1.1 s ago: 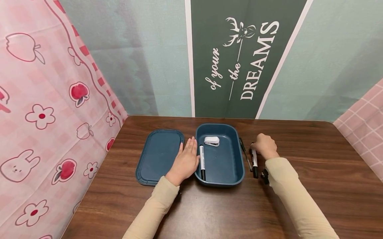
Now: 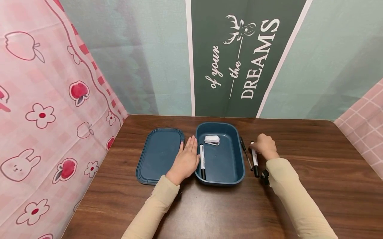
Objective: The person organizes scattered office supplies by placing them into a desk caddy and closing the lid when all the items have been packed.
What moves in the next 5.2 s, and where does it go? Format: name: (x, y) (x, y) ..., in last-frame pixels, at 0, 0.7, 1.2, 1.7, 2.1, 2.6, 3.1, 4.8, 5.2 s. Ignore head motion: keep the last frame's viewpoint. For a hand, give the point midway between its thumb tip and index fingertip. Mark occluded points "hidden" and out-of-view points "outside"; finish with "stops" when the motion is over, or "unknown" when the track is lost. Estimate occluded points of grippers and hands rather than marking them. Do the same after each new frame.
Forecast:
white marker with black cap: (255, 160) (255, 160) (256, 159) (256, 159) (258, 159) (259, 159) (260, 158) (247, 146) (234, 146)
right hand: (261, 147) (260, 150) (259, 149) (261, 148) (262, 145) (263, 145) (265, 144) (249, 132) (236, 132)

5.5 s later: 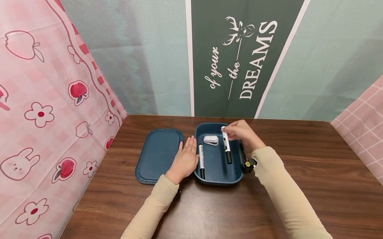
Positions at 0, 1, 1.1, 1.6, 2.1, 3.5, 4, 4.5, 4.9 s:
white marker with black cap: (226, 145) (210, 162) (210, 162) (208, 163) stops
right hand: (228, 132) (212, 148) (212, 149) (210, 151) (210, 152) (212, 138) (229, 127) (245, 130) (249, 139)

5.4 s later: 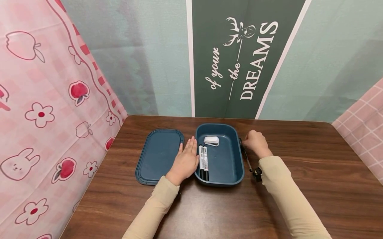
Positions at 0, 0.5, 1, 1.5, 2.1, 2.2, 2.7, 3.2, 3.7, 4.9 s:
clear pen with black cap: (245, 155) (245, 154) (246, 154) (246, 154) (247, 154) (248, 153) (248, 152) (247, 147) (244, 143) (219, 146)
right hand: (253, 145) (252, 147) (253, 147) (251, 149) (252, 148) (252, 148) (251, 145) (251, 139) (247, 135) (222, 140)

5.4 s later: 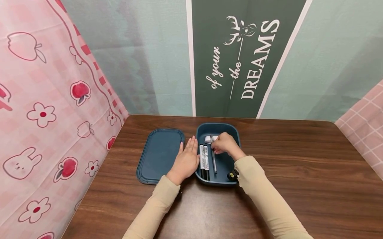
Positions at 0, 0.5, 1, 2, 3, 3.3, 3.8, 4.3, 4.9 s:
clear pen with black cap: (213, 155) (212, 162) (211, 164) stops
right hand: (217, 149) (215, 155) (215, 156) (217, 147) (247, 135) (249, 143) (250, 149) stops

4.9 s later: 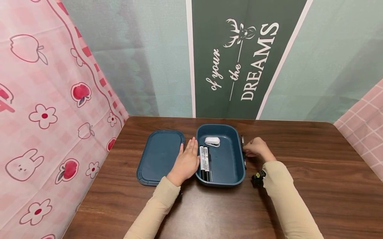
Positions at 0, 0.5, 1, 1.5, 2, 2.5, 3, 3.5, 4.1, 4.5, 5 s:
clear pen with black cap and grip: (244, 153) (249, 149) (245, 145) (236, 145) (223, 147) (216, 153) (217, 162) (213, 166) stops
right hand: (250, 152) (254, 146) (250, 142) (242, 141) (229, 144) (220, 151) (221, 159) (219, 162) (213, 147) (181, 158) (170, 172)

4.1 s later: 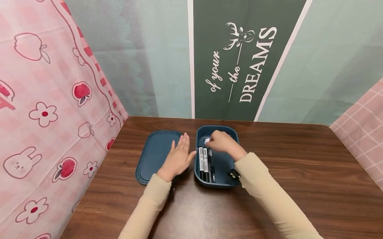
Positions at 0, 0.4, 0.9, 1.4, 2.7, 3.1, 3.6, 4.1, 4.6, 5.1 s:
blue plastic lid: (160, 157) (160, 157) (160, 157) (160, 157) (159, 143) (193, 133) (226, 136) (226, 139) stops
left hand: (194, 144) (158, 148) (144, 157) (143, 160) (137, 146) (170, 134) (203, 136) unknown
right hand: (212, 147) (180, 157) (168, 172) (173, 171) (179, 156) (213, 148) (247, 154) (248, 155) (257, 148) (258, 146)

